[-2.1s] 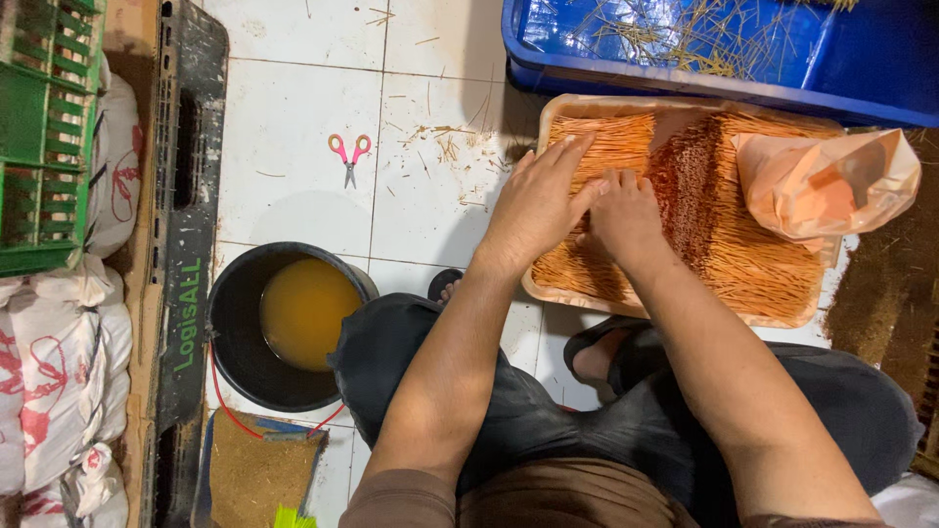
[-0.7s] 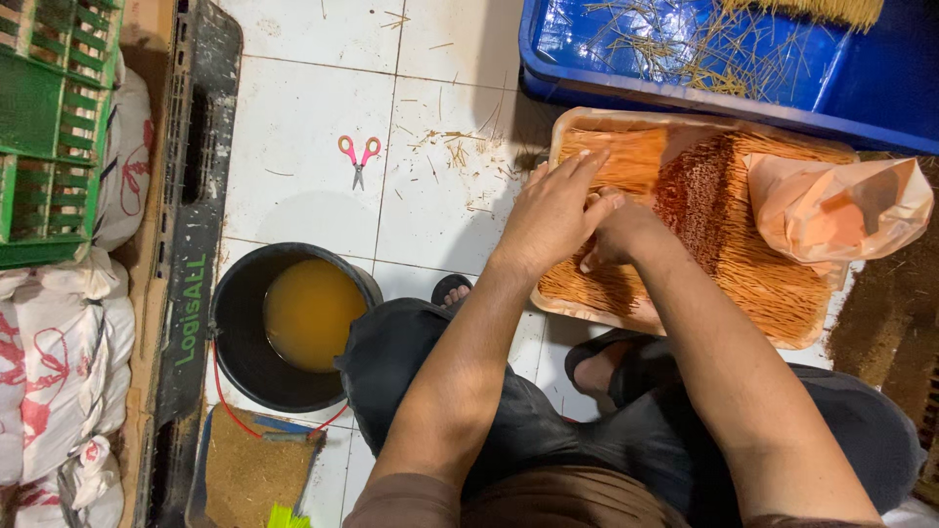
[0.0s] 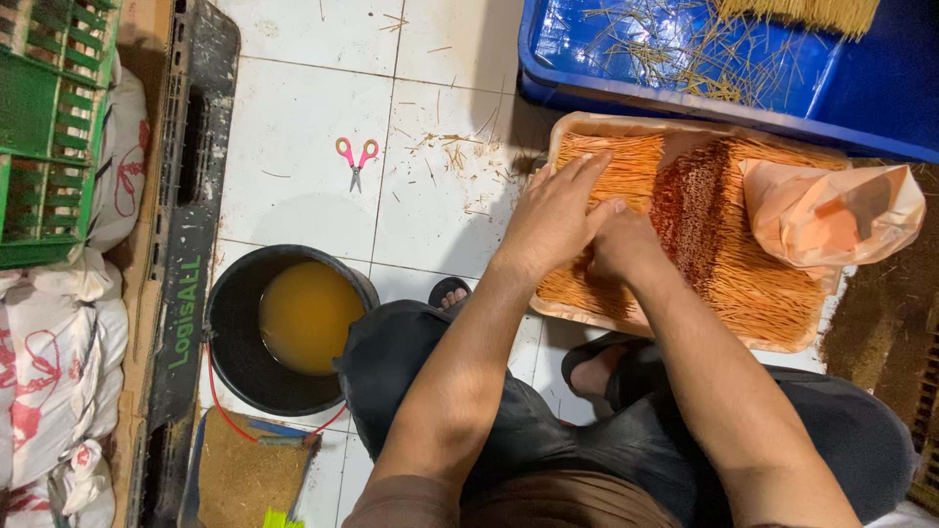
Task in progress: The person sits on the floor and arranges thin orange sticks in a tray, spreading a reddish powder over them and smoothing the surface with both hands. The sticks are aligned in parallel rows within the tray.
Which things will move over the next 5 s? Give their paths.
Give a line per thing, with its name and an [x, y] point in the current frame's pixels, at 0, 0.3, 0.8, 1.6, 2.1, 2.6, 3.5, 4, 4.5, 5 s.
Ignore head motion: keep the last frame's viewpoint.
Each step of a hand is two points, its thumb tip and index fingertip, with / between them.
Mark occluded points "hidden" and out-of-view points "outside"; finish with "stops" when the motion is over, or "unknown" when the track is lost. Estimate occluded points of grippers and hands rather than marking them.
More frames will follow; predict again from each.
right hand: [586, 271]/[592, 253] [594, 282]/[596, 254] [600, 272]/[601, 232] [613, 254]/[604, 210] [605, 236]/[605, 221] [596, 264]/[597, 249] [591, 219]/[593, 199] [605, 234]/[599, 207] [610, 236]/[592, 196] [607, 204]/[602, 186]

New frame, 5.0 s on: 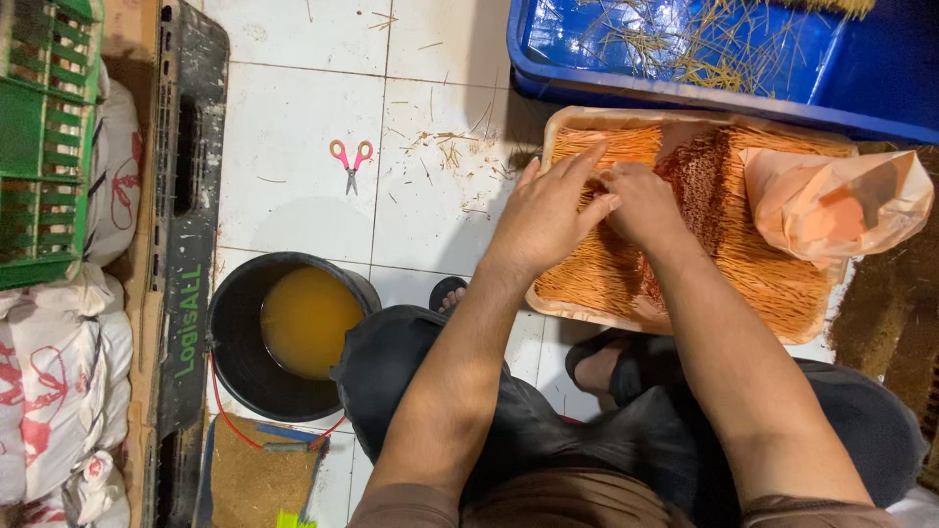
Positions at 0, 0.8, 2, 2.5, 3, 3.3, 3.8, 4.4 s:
left hand: [617, 201]/[597, 139] [577, 167]/[554, 118] [587, 167]/[555, 118] stops
right hand: [602, 196]/[596, 177] [597, 199]/[600, 179] [595, 209]/[588, 176] [615, 200]/[611, 168] [611, 206]/[601, 169] [611, 221]/[598, 171] [611, 178]/[610, 125] [614, 202]/[607, 150]

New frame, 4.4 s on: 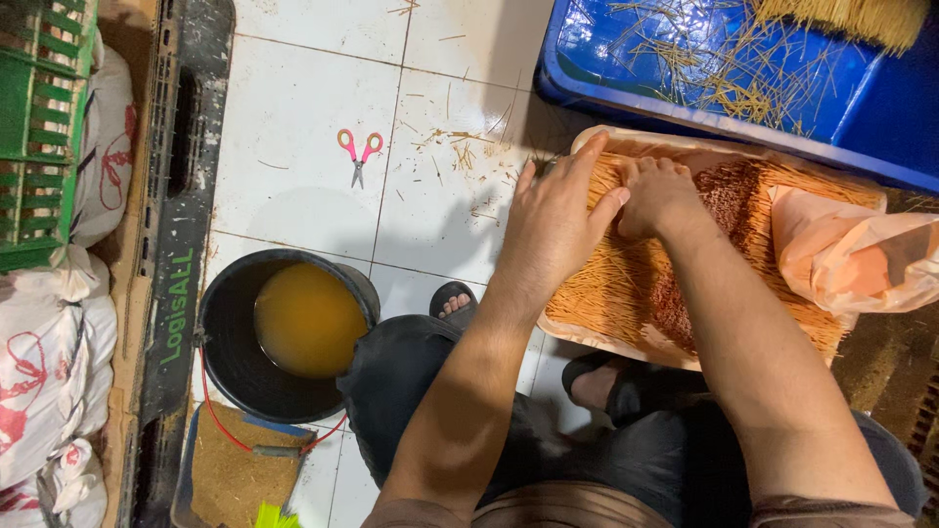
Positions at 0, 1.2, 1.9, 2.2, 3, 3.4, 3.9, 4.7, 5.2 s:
bunch of thin orange sticks: [616, 245] [614, 242] [614, 240] [612, 241] [615, 239] [612, 239] [609, 228] [607, 222] [602, 220]
left hand: [624, 197]/[594, 135] [626, 194]/[597, 131] [626, 195]/[597, 132] [629, 194]/[600, 132] [627, 199]/[601, 137] [627, 201]/[601, 140] [617, 213]/[593, 146] [603, 266]/[589, 206] [606, 280]/[589, 219]
right hand: [630, 220]/[628, 165] [643, 197]/[642, 149] [637, 197]/[632, 181] [626, 195]/[632, 178] [702, 169]/[674, 178] [712, 147]/[678, 139] [717, 180]/[668, 184] [677, 245]/[652, 250] [628, 263]/[629, 259]

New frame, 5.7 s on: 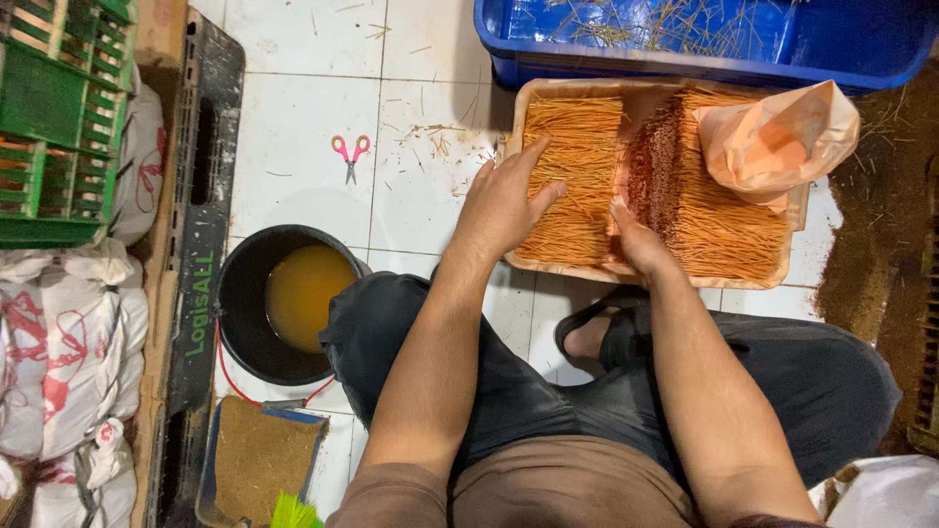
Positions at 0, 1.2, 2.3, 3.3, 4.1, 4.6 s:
bunch of thin orange sticks: [569, 182] [562, 207] [562, 202] [569, 185] [560, 188] [550, 188]
left hand: [566, 188]/[542, 138] [580, 149]/[564, 102] [574, 146]/[555, 87] [536, 193]/[510, 149] [481, 198]/[459, 202] [470, 196]/[449, 199]
right hand: [612, 195]/[617, 206] [646, 112]/[635, 132] [643, 124]/[632, 142] [633, 178]/[600, 188] [626, 169]/[608, 180] [639, 176]/[610, 180]

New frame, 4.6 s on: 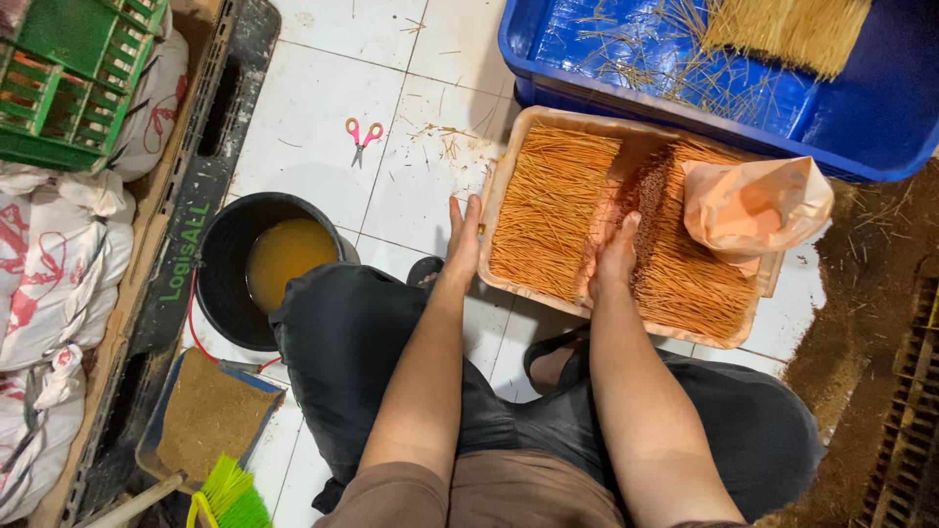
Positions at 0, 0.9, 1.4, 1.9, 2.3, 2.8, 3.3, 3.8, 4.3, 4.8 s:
bunch of thin orange sticks: [552, 211] [553, 210] [554, 213] [560, 209] [532, 217] [528, 225] [540, 224] [543, 230] [545, 217] [549, 216]
left hand: [470, 203]/[453, 203] [476, 199]/[455, 195] [485, 196]/[468, 192] [483, 188]/[463, 181] [474, 176]/[456, 166] [478, 149]/[467, 141] [483, 151]/[459, 144] [476, 155]/[453, 144] [476, 178]/[449, 167] [481, 200]/[460, 192]
right hand: [637, 215]/[613, 214] [616, 223]/[605, 229] [638, 237]/[624, 259] [659, 238]/[627, 233] [622, 207]/[607, 208] [627, 175]/[612, 192] [639, 151]/[627, 176] [630, 182]/[611, 197] [608, 216]/[594, 228] [601, 237]/[590, 235]

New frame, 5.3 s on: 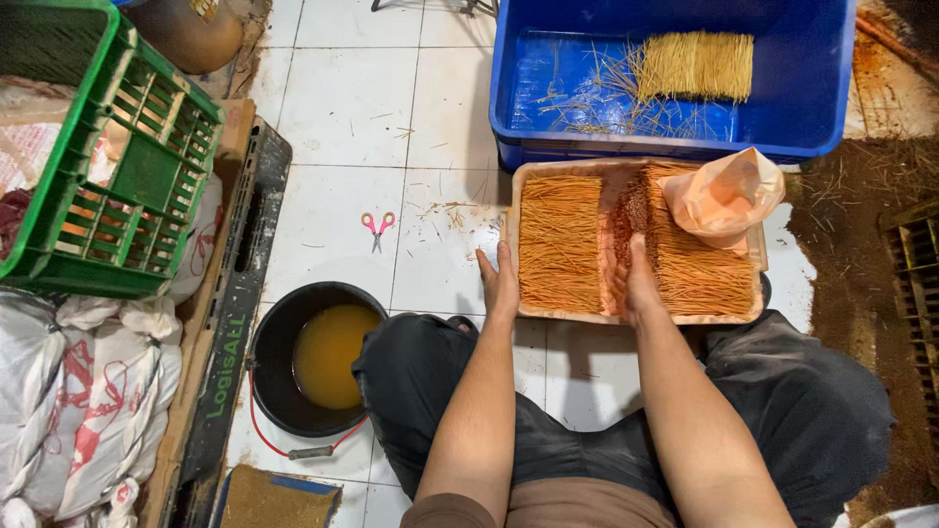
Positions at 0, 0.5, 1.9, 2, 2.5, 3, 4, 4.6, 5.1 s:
left hand: [503, 243]/[477, 249] [511, 243]/[480, 248] [498, 201]/[474, 206] [498, 201]/[475, 206] [497, 198]/[468, 199] [540, 178]/[496, 129] [549, 187]/[510, 127] [550, 189]/[512, 130] [547, 208]/[523, 183]
right hand: [641, 238]/[636, 254] [630, 236]/[637, 240] [619, 182]/[605, 201] [624, 174]/[601, 198] [585, 176]/[599, 169] [566, 210]/[562, 199] [574, 247]/[579, 247] [560, 259]/[564, 219] [569, 236]/[567, 208]

